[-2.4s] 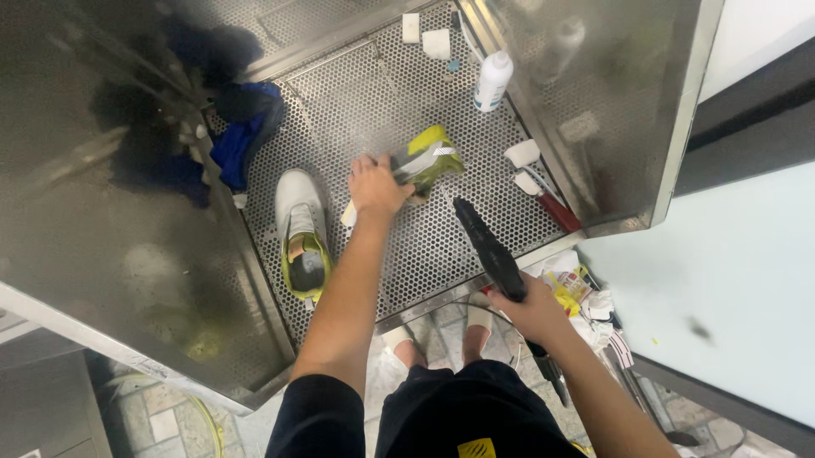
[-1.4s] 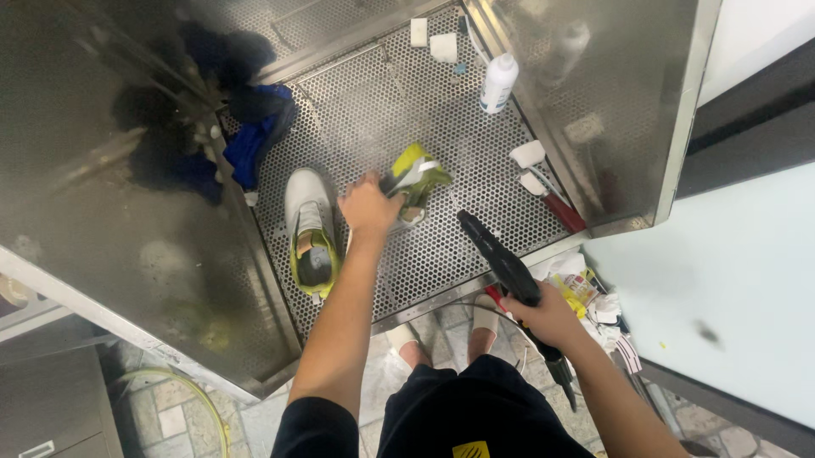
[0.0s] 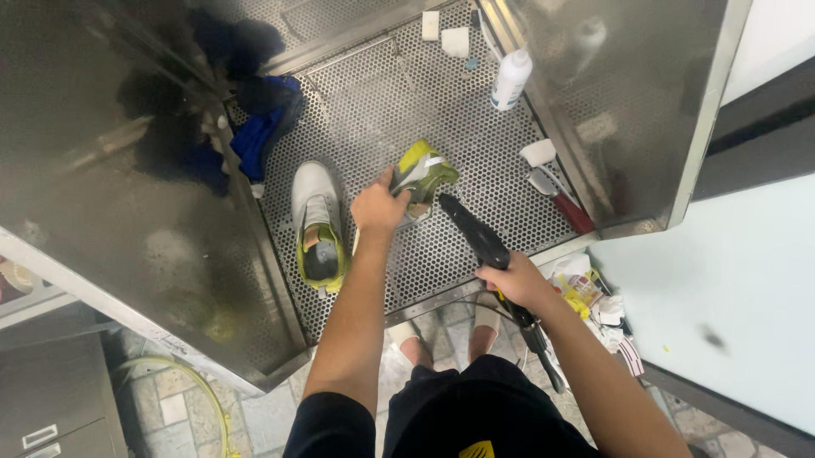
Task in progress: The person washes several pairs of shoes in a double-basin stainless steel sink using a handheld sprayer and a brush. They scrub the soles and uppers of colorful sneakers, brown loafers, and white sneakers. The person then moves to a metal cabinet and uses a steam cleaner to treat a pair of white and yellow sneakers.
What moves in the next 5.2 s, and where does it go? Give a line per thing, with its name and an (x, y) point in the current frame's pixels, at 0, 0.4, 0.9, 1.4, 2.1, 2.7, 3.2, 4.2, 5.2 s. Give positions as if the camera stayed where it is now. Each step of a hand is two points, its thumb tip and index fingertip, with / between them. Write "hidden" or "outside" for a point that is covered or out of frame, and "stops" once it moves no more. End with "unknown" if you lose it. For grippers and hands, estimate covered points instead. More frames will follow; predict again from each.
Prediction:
white and yellow sneaker: (410, 188) (408, 205) (423, 218) (445, 222) (461, 211) (449, 203) (457, 208) (429, 204) (398, 230)
black steam cleaner gun: (486, 246) (509, 255) (484, 241) (485, 240) (477, 237) (482, 213) (478, 237) (536, 250) (481, 244)
left hand: (406, 192)/(391, 165) (384, 194)/(387, 192) (394, 208)/(390, 209) (414, 225)/(418, 167) (441, 237)/(434, 178) (442, 233)/(432, 180) (439, 229)/(431, 178) (444, 201)/(411, 177) (446, 223)/(443, 178)
right hand: (479, 273)/(484, 279) (499, 286)/(503, 285) (479, 275)/(480, 276) (479, 269)/(480, 276) (469, 261)/(473, 266) (483, 235)/(495, 241) (471, 262)/(478, 268) (529, 281)/(525, 279) (469, 268)/(476, 273)

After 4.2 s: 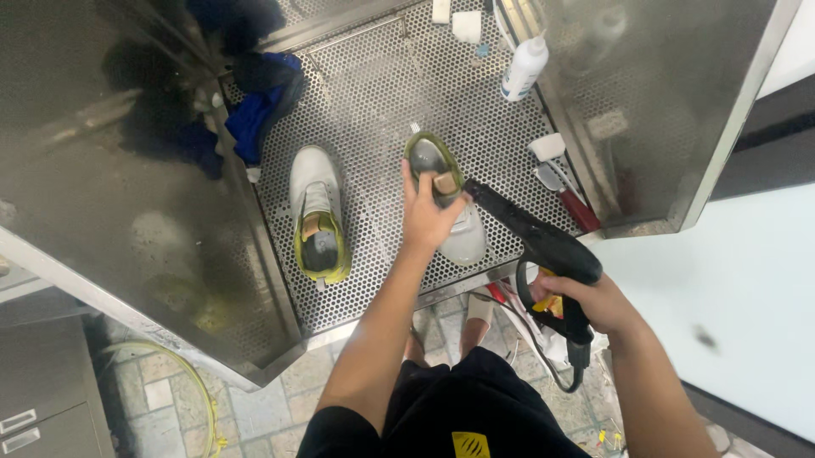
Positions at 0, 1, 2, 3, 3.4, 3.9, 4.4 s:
white and yellow sneaker: (447, 198) (414, 223) (412, 222) (441, 219) (452, 216) (429, 218) (419, 222)
black steam cleaner gun: (555, 251) (499, 242) (507, 222) (584, 240) (576, 251) (554, 263) (490, 238)
left hand: (463, 197)/(431, 170) (462, 218)/(464, 173) (454, 217)/(461, 181) (420, 203)/(454, 204) (442, 205)/(464, 208) (437, 242)/(447, 196) (443, 247)/(442, 199)
right hand: (546, 281)/(542, 279) (485, 264)/(491, 270) (499, 244)/(509, 254) (560, 268)/(558, 263) (558, 275)/(556, 274) (550, 294)/(556, 304) (483, 260)/(492, 263)

